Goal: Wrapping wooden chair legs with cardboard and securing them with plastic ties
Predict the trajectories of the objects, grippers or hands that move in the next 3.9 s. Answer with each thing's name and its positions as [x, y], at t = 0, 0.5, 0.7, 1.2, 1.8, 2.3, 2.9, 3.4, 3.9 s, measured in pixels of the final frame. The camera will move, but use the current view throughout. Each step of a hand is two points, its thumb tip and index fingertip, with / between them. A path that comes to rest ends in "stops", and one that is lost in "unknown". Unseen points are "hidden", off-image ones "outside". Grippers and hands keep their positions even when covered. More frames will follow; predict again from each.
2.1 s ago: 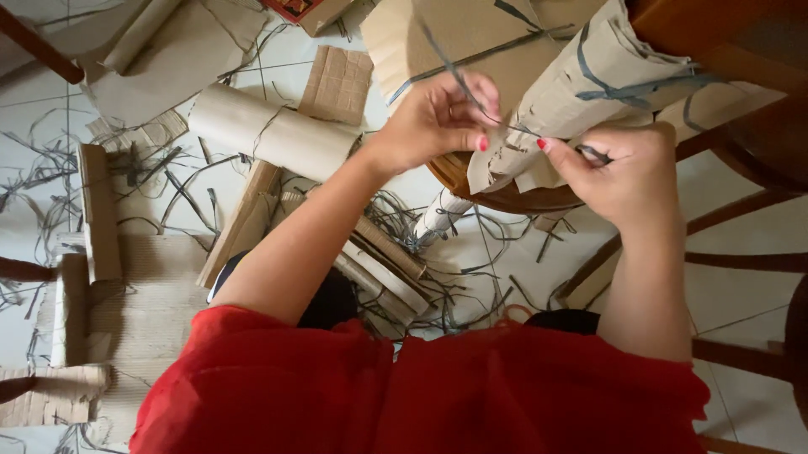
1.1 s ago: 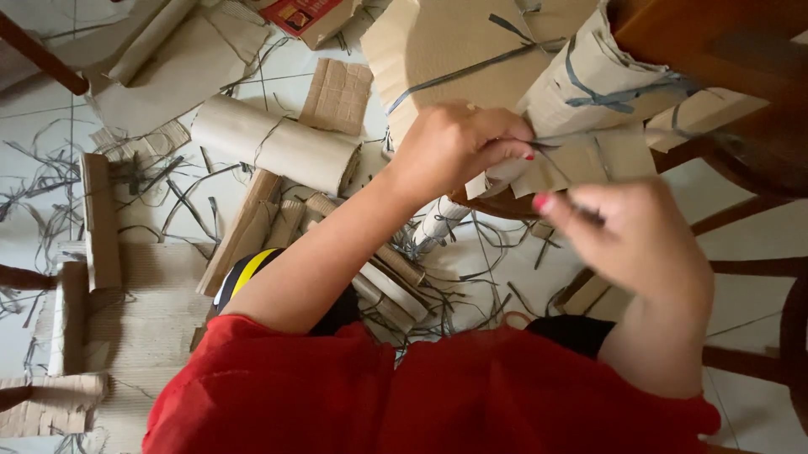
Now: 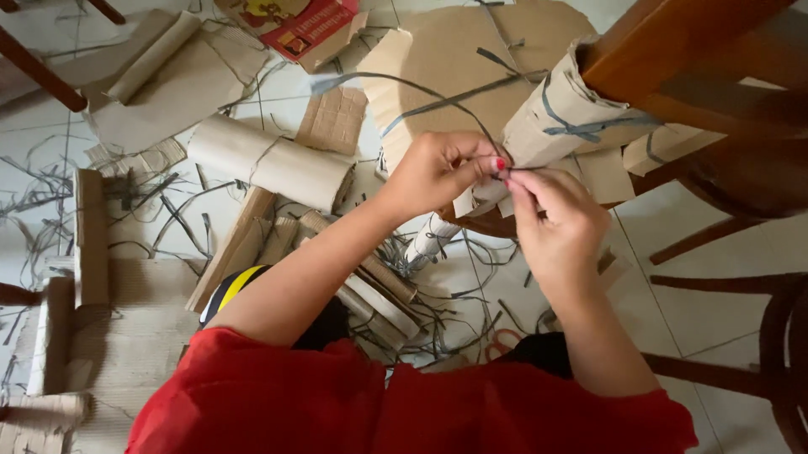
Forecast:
gray plastic tie strip: [505, 170] [497, 166] [495, 171] [512, 179] [492, 171] [506, 166] [512, 172] [551, 137] [551, 137]
left hand: [500, 167]/[499, 170] [493, 162]/[496, 166] [493, 165]/[491, 166] [485, 196]/[510, 164] [476, 174]/[473, 130] [476, 143]/[482, 133] [486, 145]/[491, 137] [392, 168]/[417, 170] [370, 209]/[369, 205]
right hand: [510, 175]/[510, 174] [504, 172]/[506, 171] [497, 178]/[500, 176] [509, 176]/[505, 189] [507, 197]/[508, 179] [560, 216]/[537, 204] [549, 239]/[528, 227] [445, 288]/[436, 283] [384, 249]/[385, 239]

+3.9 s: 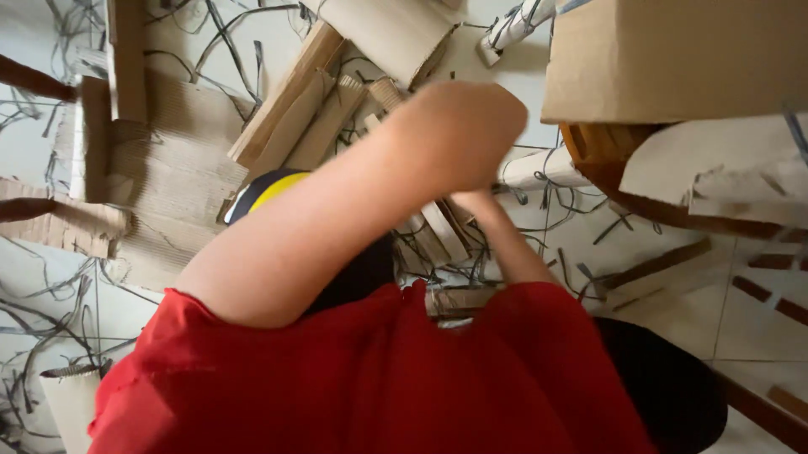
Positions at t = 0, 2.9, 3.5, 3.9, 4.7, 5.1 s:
gray plastic tie strip: hidden hidden hidden hidden [562, 154] [674, 172]
left hand: [470, 164]/[469, 155] [486, 126]/[488, 123] [466, 151]/[463, 131] [475, 164]/[479, 163] [561, 76]/[562, 86] [622, 92]/[624, 102]
right hand: [449, 176]/[453, 163] [510, 127]/[514, 94] [462, 179]/[464, 169] [452, 182]/[455, 176] [535, 218]/[524, 216] [613, 307]/[614, 262]

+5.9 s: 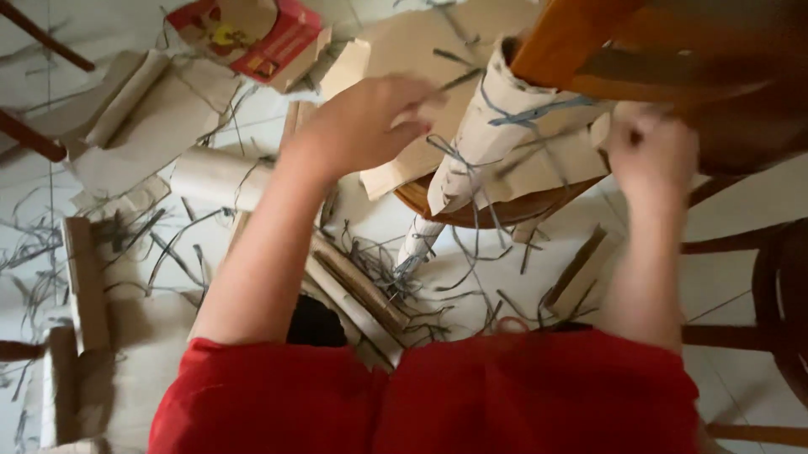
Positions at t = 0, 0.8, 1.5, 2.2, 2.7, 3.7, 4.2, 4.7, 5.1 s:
gray plastic tie strip: [537, 149] [421, 157] [424, 178] [432, 174] [434, 177] [435, 168] [431, 164] [426, 180] [436, 204]
left hand: [419, 127]/[438, 104] [416, 176]/[433, 156] [420, 200]/[422, 177] [437, 200]/[437, 160] [440, 188]/[427, 174] [439, 184]/[431, 160] [427, 173]/[432, 164] [398, 212]/[403, 215] [430, 235]/[426, 245]
right hand: [613, 133]/[619, 131] [488, 161]/[497, 166] [423, 182]/[477, 139] [450, 193]/[490, 149] [441, 187]/[492, 150] [439, 176]/[480, 143] [424, 166]/[477, 141] [429, 174]/[476, 169] [423, 208]/[448, 220]

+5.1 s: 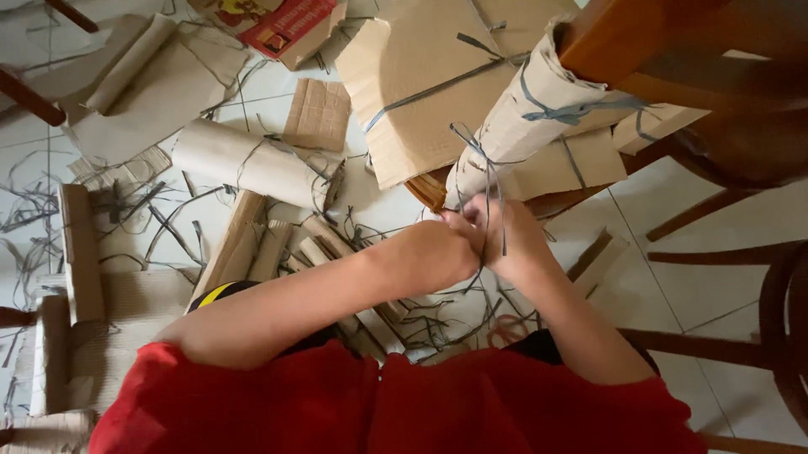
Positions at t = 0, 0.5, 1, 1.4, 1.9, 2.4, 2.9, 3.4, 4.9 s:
gray plastic tie strip: [460, 212] [458, 209] [447, 216] [458, 207] [459, 216] [460, 208] [462, 205] [457, 219] [443, 211]
left hand: [451, 245]/[446, 254] [468, 204]/[450, 216] [456, 206]/[456, 210] [454, 213]/[455, 216] [460, 202]/[463, 209] [463, 204]/[465, 197] [459, 213]/[457, 221] [446, 220]/[450, 218] [437, 200]/[443, 212]
right hand: [446, 216]/[470, 228] [452, 226]/[460, 239] [426, 256]/[449, 258] [464, 198]/[472, 214] [439, 249]/[448, 253] [470, 218]/[478, 222] [470, 196]/[481, 191] [461, 239]/[477, 235] [434, 264]/[428, 269]

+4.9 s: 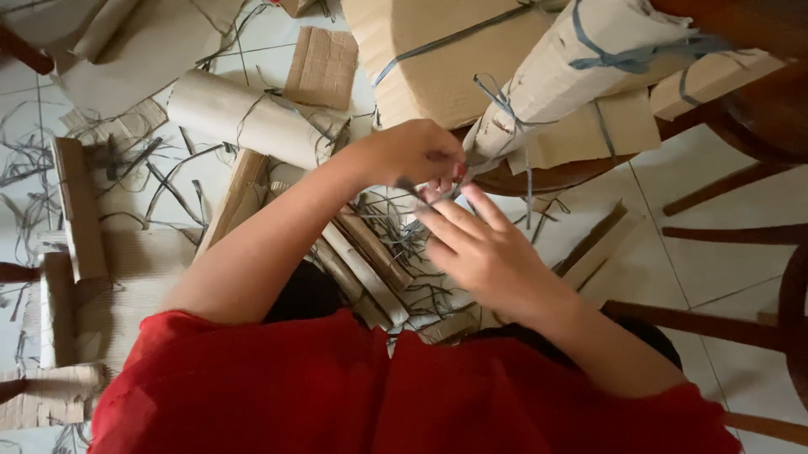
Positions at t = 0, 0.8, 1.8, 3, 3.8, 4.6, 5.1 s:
gray plastic tie strip: [454, 184] [491, 170] [515, 198] [507, 183] [499, 176] [507, 171] [498, 174]
left hand: [449, 172]/[454, 185] [452, 173]/[442, 182] [484, 187]/[493, 189] [487, 186]/[511, 153] [483, 184]/[485, 171] [479, 166]/[487, 134] [466, 166]/[453, 138]
right hand: [442, 240]/[435, 245] [504, 189]/[521, 196] [476, 248]/[488, 259] [495, 192]/[508, 192] [481, 204]/[504, 174] [474, 176]/[490, 193] [470, 194]/[471, 189]

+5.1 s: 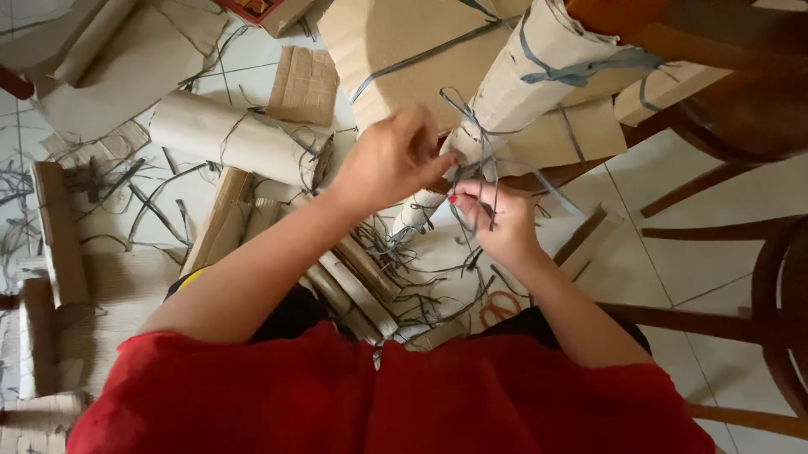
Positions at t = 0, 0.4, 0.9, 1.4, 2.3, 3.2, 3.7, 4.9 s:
wooden chair wrapped in cardboard: [510, 88] [510, 88] [510, 88] [510, 88] [510, 88] [510, 88] [518, 71] [524, 30]
gray plastic tie strip: [470, 174] [454, 186] [470, 169] [474, 161] [475, 147] stops
left hand: [447, 167]/[433, 141] [446, 177]/[448, 174] [422, 169]/[434, 172] [412, 170]/[432, 164] [393, 165]/[397, 171] [433, 187]/[407, 150] [429, 132]/[402, 140] [418, 107]/[391, 113]
right hand: [453, 195]/[454, 190] [454, 192]/[457, 186] [531, 158]/[534, 158] [543, 154]/[548, 155] [507, 232]/[512, 232] [552, 158]/[509, 165] [519, 147]/[496, 159] [496, 138]/[485, 146]

